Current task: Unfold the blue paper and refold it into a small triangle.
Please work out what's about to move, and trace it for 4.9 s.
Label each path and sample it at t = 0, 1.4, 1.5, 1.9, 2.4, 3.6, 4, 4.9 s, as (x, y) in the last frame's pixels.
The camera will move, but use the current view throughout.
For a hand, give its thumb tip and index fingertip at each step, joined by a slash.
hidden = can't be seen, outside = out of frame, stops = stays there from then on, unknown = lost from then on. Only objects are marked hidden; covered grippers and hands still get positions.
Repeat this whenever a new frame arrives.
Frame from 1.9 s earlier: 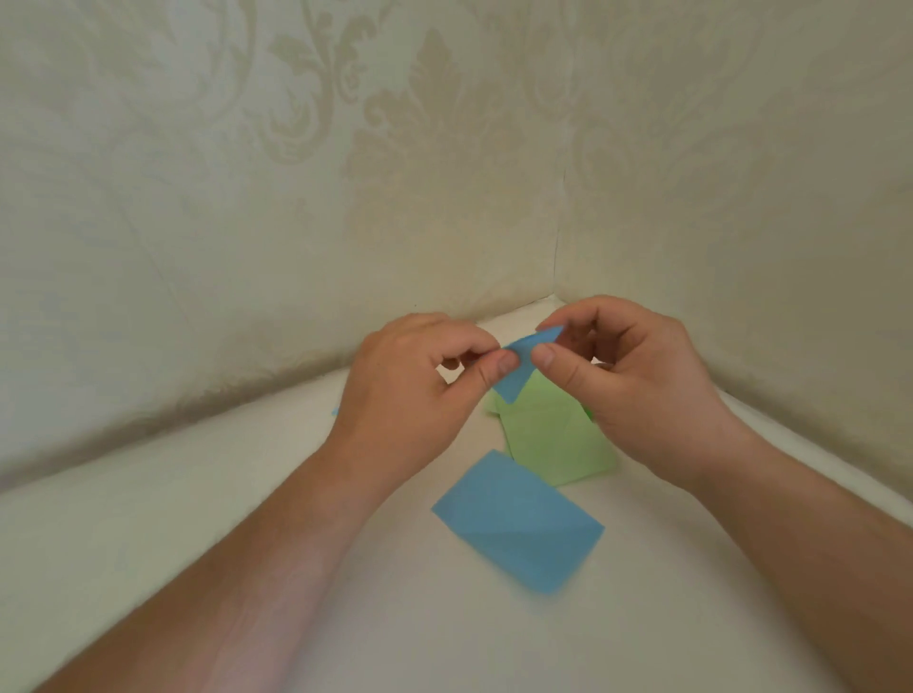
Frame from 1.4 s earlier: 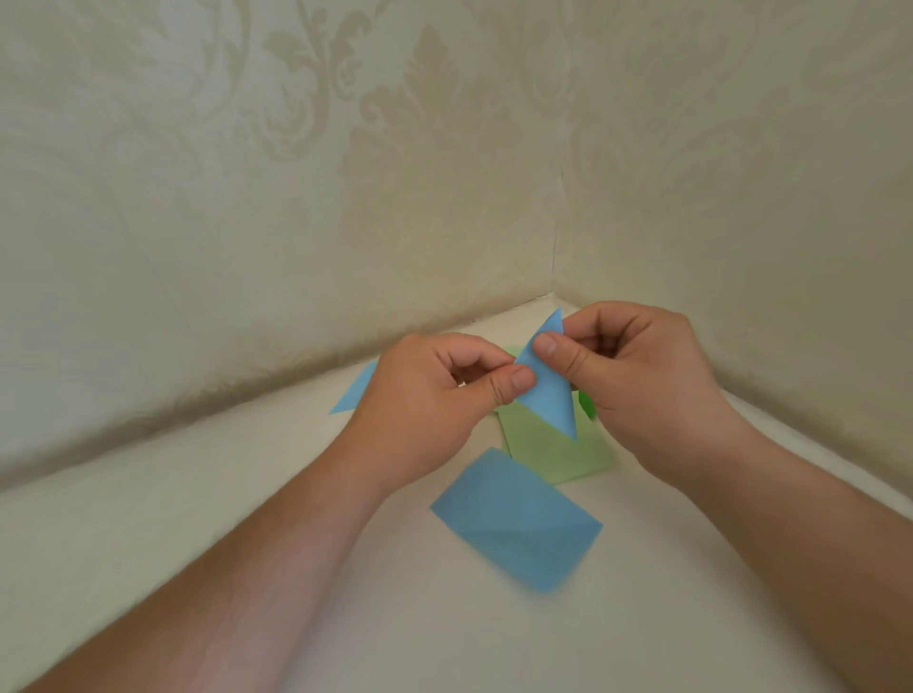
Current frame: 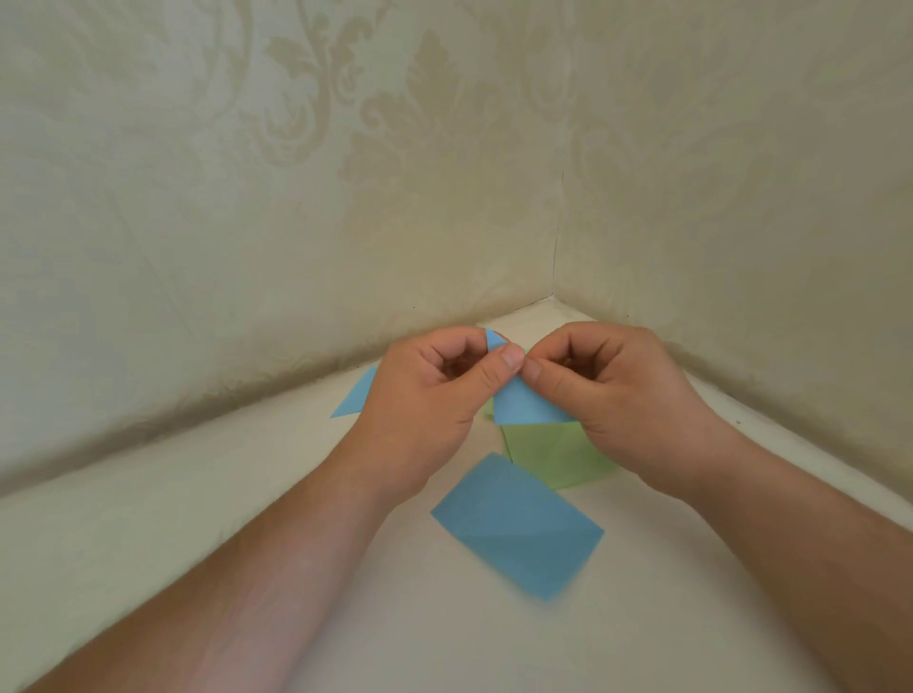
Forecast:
small folded blue paper triangle: (518, 396) (492, 373) (487, 368) (481, 365) (482, 364) (514, 362) (510, 407) (524, 364)
left hand: (511, 351)/(521, 366) (493, 342)/(501, 355) (490, 335)/(493, 349) (480, 332)/(486, 347) (474, 335)/(482, 345) (492, 347)/(494, 332) (506, 364)/(527, 364) (465, 327)/(468, 329)
right hand: (522, 363)/(528, 383) (525, 365)/(534, 381) (525, 365)/(534, 381) (520, 363)/(532, 378) (525, 360)/(551, 379) (531, 360)/(533, 370) (532, 359)/(535, 353) (564, 326)/(568, 330)

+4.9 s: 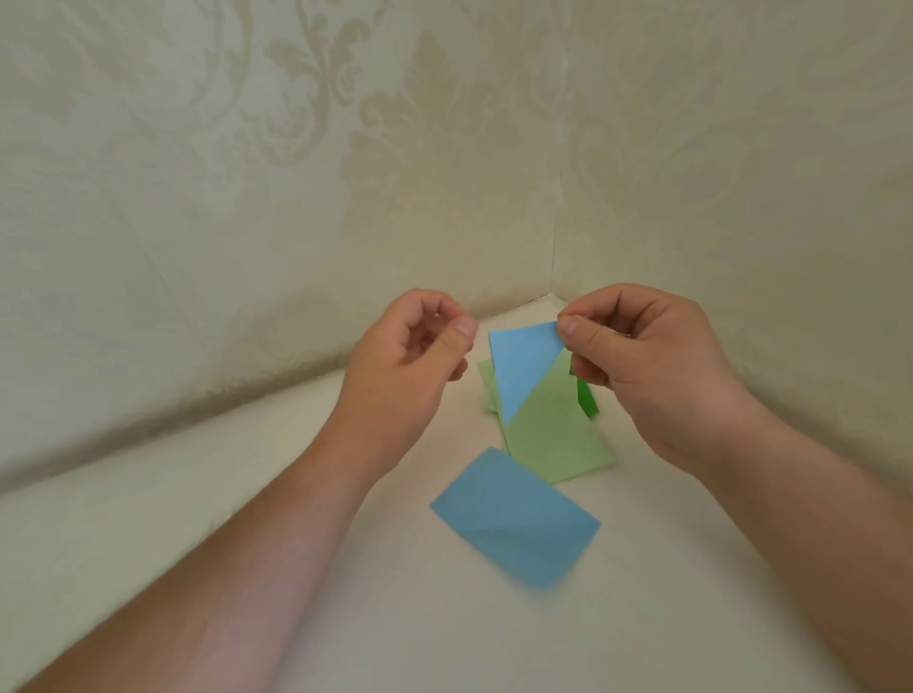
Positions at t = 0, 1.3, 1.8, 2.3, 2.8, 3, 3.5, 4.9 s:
small folded blue paper triangle: (521, 360) (523, 391) (516, 362) (532, 364) (555, 378) (579, 364) (556, 382) (552, 367)
left hand: (463, 323)/(465, 325) (502, 366)/(501, 368) (465, 344)/(472, 348) (485, 348)/(490, 355) (489, 367)/(494, 375) (455, 345)/(461, 349) (498, 371)/(497, 374) (492, 363)/(490, 362)
right hand: (560, 322)/(564, 326) (531, 376)/(531, 383) (560, 364)/(558, 371) (551, 350)/(543, 328) (533, 367)/(527, 373) (550, 351)/(545, 361) (524, 371)/(510, 371) (526, 356)/(524, 361)

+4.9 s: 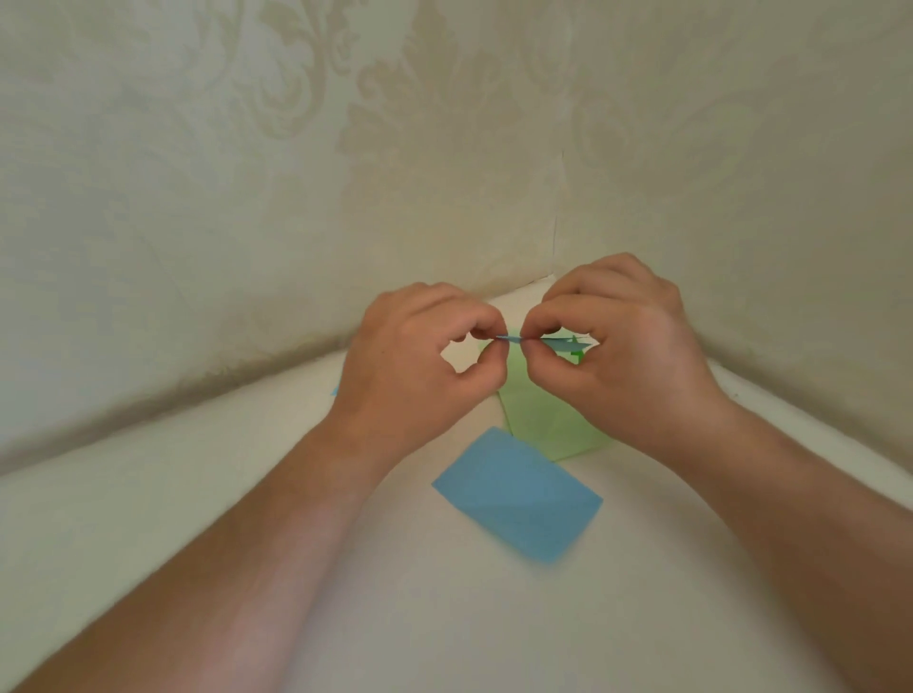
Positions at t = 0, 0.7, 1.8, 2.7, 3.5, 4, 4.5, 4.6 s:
small folded blue paper triangle: (556, 344) (555, 357) (527, 342) (510, 333) (498, 318) (523, 334) (523, 363) (524, 374)
left hand: (495, 340)/(493, 339) (491, 343)/(494, 348) (467, 323)/(468, 329) (501, 362)/(512, 350) (476, 338)/(504, 326) (450, 288)/(479, 330) (498, 361)/(499, 357) (509, 362)/(512, 357)
right hand: (530, 333)/(528, 338) (526, 345)/(522, 349) (576, 336)/(576, 338) (534, 351)/(523, 340) (571, 286)/(546, 296) (543, 332)/(531, 343) (536, 339)/(535, 343) (531, 349)/(532, 355)

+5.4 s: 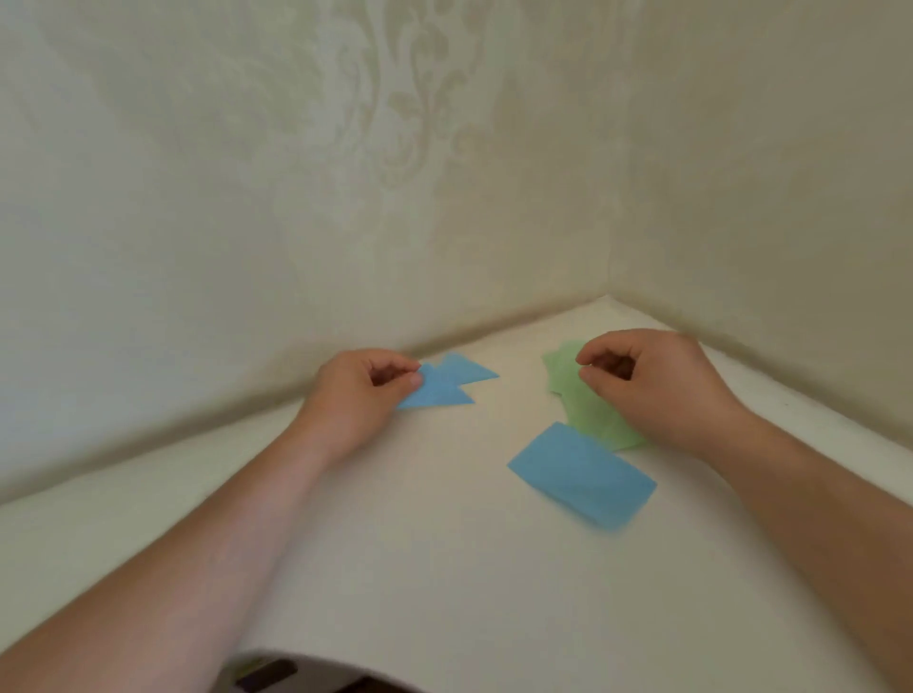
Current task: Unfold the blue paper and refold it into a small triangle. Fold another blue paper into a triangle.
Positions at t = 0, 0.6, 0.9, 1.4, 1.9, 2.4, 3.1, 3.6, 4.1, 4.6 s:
small folded blue paper triangle: (431, 390) (399, 402) (380, 401) stops
creased blue paper sheet: (583, 476) (583, 476) (587, 477) (567, 472) (586, 329) (561, 344) (559, 346) (568, 341) (571, 347) (565, 360)
left hand: (418, 376)/(418, 372) (385, 380)/(394, 379) (571, 457)/(548, 405) (570, 493)/(549, 416) (582, 339)/(572, 318) (552, 337)/(557, 319) (556, 355)/(554, 330) (531, 315)/(540, 309) (550, 345)/(545, 310) (558, 333)/(543, 297)
right hand: (585, 372)/(578, 368) (591, 367)/(579, 366) (616, 363)/(607, 364) (612, 368)/(603, 370) (611, 334)/(610, 310) (593, 365)/(577, 352) (592, 391)/(588, 376) (597, 394)/(588, 378) (592, 364)/(593, 360) (625, 359)/(622, 315)

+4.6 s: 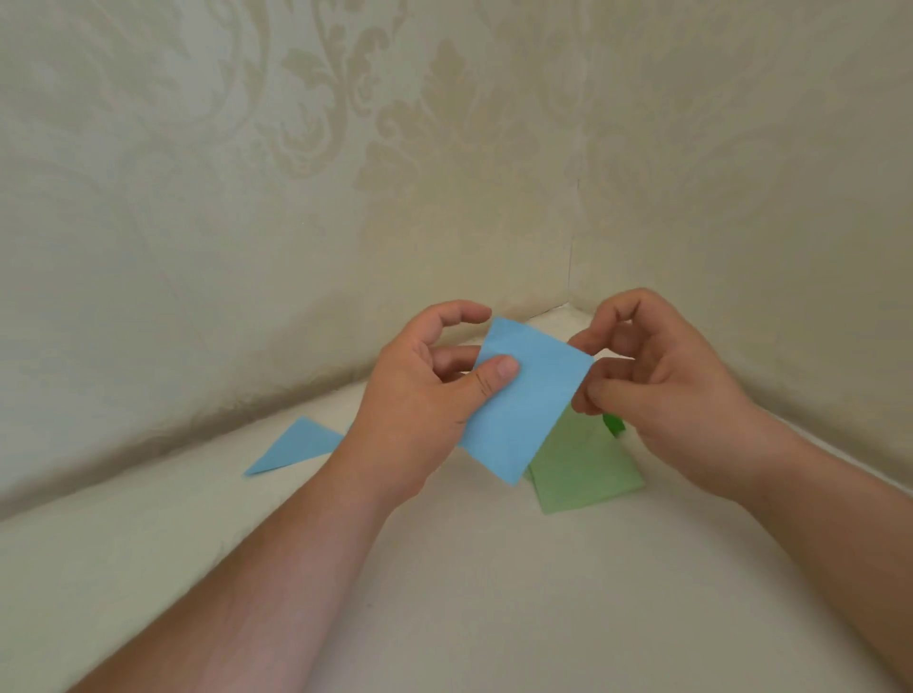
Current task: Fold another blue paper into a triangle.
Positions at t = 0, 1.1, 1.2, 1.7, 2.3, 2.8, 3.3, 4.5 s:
creased blue paper sheet: (522, 399) (529, 400) (530, 401) (536, 409) (546, 409) (531, 395) stops
left hand: (513, 361)/(493, 315) (506, 365)/(507, 346) (507, 364)/(509, 348) (520, 373)/(528, 367) (543, 384)/(547, 368) (520, 378)/(521, 372) (518, 374)/(516, 363) (517, 372)/(514, 362)
right hand: (593, 389)/(589, 338) (563, 429)/(532, 415) (552, 438)/(535, 419) (546, 419)/(564, 412) (540, 403)/(576, 408) (565, 378)/(584, 358) (569, 375)/(578, 339) (591, 348)/(594, 302)

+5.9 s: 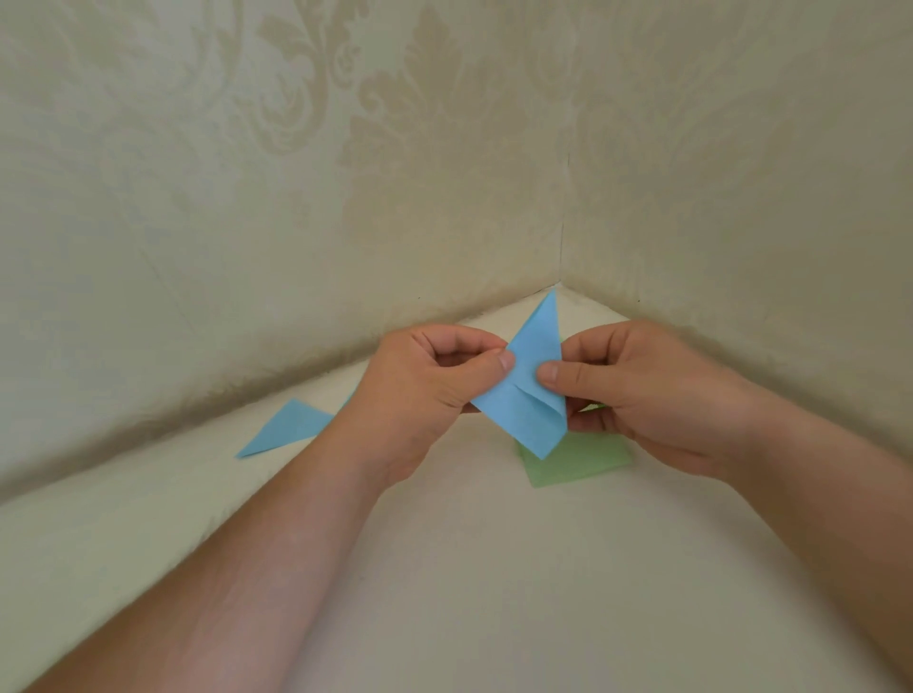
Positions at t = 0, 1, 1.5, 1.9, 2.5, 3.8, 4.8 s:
creased blue paper sheet: (528, 383) (542, 395) (544, 404) (548, 416) (548, 401) (508, 344) (537, 327)
left hand: (504, 361)/(507, 359) (516, 370)/(519, 367) (528, 372)/(530, 371) (539, 387)/(534, 387) (521, 373)/(529, 379) (508, 349)/(497, 327) (506, 347)/(512, 322)
right hand: (541, 377)/(538, 394) (553, 352)/(562, 363) (553, 338)/(568, 352) (563, 335)/(577, 344) (563, 331)/(548, 344) (532, 360)/(537, 354) (553, 339)/(549, 326)

